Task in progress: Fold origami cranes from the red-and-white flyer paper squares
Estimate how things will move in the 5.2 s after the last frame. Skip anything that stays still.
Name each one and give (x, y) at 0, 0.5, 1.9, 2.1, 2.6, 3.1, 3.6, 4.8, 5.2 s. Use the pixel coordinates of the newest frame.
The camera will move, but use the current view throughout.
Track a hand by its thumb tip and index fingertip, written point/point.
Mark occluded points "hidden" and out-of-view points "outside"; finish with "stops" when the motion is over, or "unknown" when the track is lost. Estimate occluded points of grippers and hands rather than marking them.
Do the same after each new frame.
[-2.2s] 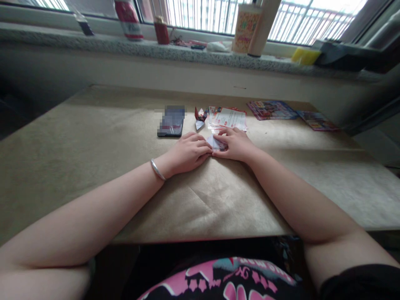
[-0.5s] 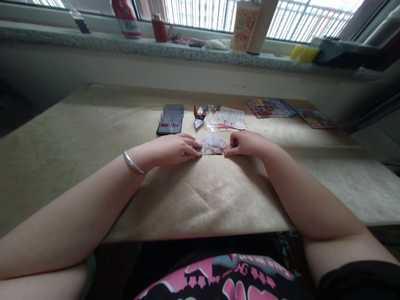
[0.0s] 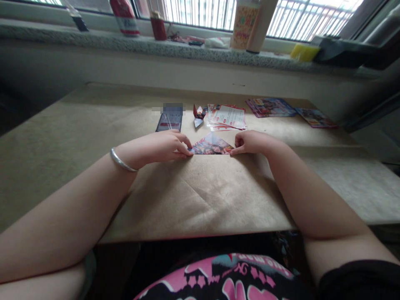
left hand: (188, 155)/(192, 159) (180, 156)/(183, 159) (189, 149)/(192, 148) (204, 157)/(211, 155) (209, 152)/(205, 152) (213, 150)/(208, 152) (210, 151)/(205, 152) (200, 143)/(197, 145) (206, 144)/(202, 146)
right hand: (229, 155)/(238, 149) (238, 156)/(243, 150) (225, 151)/(221, 153) (222, 154)/(214, 156) (216, 153)/(215, 151) (216, 150)/(214, 151) (220, 151)/(218, 152) (236, 139)/(233, 137) (220, 146)/(220, 148)

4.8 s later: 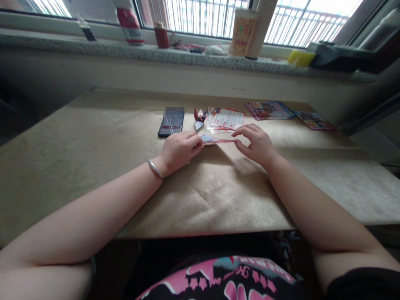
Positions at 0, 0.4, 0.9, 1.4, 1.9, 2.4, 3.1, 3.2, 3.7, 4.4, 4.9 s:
left hand: (201, 144)/(198, 146) (206, 145)/(203, 148) (210, 149)/(206, 151) (198, 142)/(195, 145) (192, 138)/(191, 140) (203, 156)/(207, 148) (202, 155)/(202, 140) (202, 156)/(204, 142) (201, 156)/(207, 138) (199, 154)/(203, 123) (199, 144)/(207, 142)
right hand: (236, 141)/(233, 139) (219, 148)/(220, 150) (220, 149)/(219, 152) (235, 146)/(234, 148) (233, 150)/(232, 151) (226, 154)/(225, 156) (226, 152)/(224, 144) (224, 153)/(223, 145) (224, 153)/(221, 140) (228, 149)/(222, 144) (230, 138)/(225, 154)

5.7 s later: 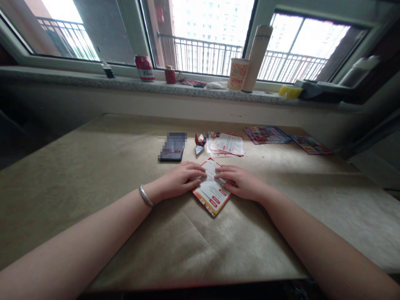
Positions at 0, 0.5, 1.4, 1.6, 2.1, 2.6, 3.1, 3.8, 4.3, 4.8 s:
red-and-white flyer paper square: (211, 187) (213, 185) (207, 177) (207, 174) (204, 170) (204, 167) (206, 168) stops
left hand: (201, 181)/(207, 179) (199, 181)/(209, 178) (206, 199)/(214, 179) (207, 200)/(211, 176) (202, 190)/(207, 178) (203, 185)/(201, 188) (203, 186)/(203, 187) (200, 173)/(198, 175) (199, 170)/(197, 173) (199, 170)/(202, 171)
right hand: (223, 185)/(214, 179) (230, 178)/(218, 172) (222, 183)/(215, 173) (224, 187)/(218, 182) (223, 183)/(217, 184) (220, 183)/(217, 182) (225, 182)/(222, 186) (223, 181)/(215, 178) (221, 178)/(212, 176) (219, 179)/(211, 179)

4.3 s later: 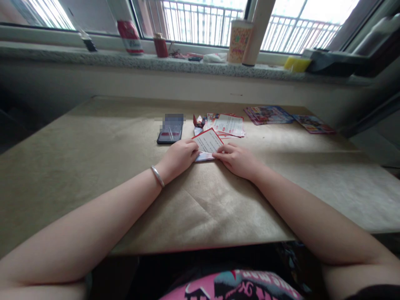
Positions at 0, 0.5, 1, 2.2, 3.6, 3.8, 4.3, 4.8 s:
left hand: (198, 151)/(197, 154) (198, 151)/(201, 152) (202, 160)/(206, 158) (201, 161)/(205, 158) (199, 158)/(204, 155) (198, 157)/(203, 154) (203, 159)/(209, 153) (203, 157)/(207, 152)

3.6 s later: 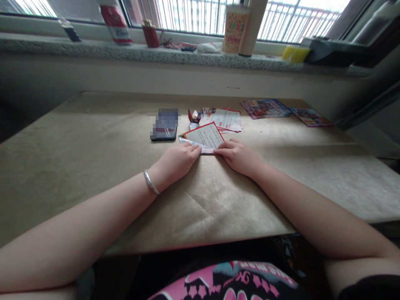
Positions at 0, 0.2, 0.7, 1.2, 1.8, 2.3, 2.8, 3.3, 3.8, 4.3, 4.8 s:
left hand: (194, 155)/(200, 151) (194, 154)/(199, 151) (199, 155)/(205, 150) (199, 154)/(204, 148) (205, 160)/(208, 148) (206, 162)/(211, 149) (207, 162)/(211, 150) (208, 165)/(213, 151) stops

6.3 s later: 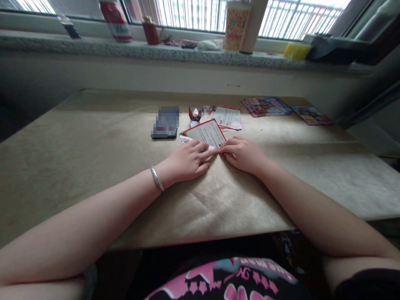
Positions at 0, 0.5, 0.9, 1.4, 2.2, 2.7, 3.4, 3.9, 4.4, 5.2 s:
left hand: (210, 164)/(218, 150) (210, 162)/(218, 151) (202, 157)/(212, 153) (192, 155)/(200, 155) (182, 153)/(189, 156) (190, 150)/(190, 152) (199, 151)/(201, 153) (211, 155)/(209, 156) (210, 151)/(206, 153) (197, 139)/(195, 140)
right hand: (225, 153)/(219, 154) (224, 153)/(220, 155) (224, 153)/(220, 155) (225, 153)/(220, 156) (225, 154)/(220, 156) (225, 154)/(221, 156) (218, 151)/(216, 153) (216, 155)/(214, 156) (219, 154)/(217, 156) (233, 146)/(231, 147)

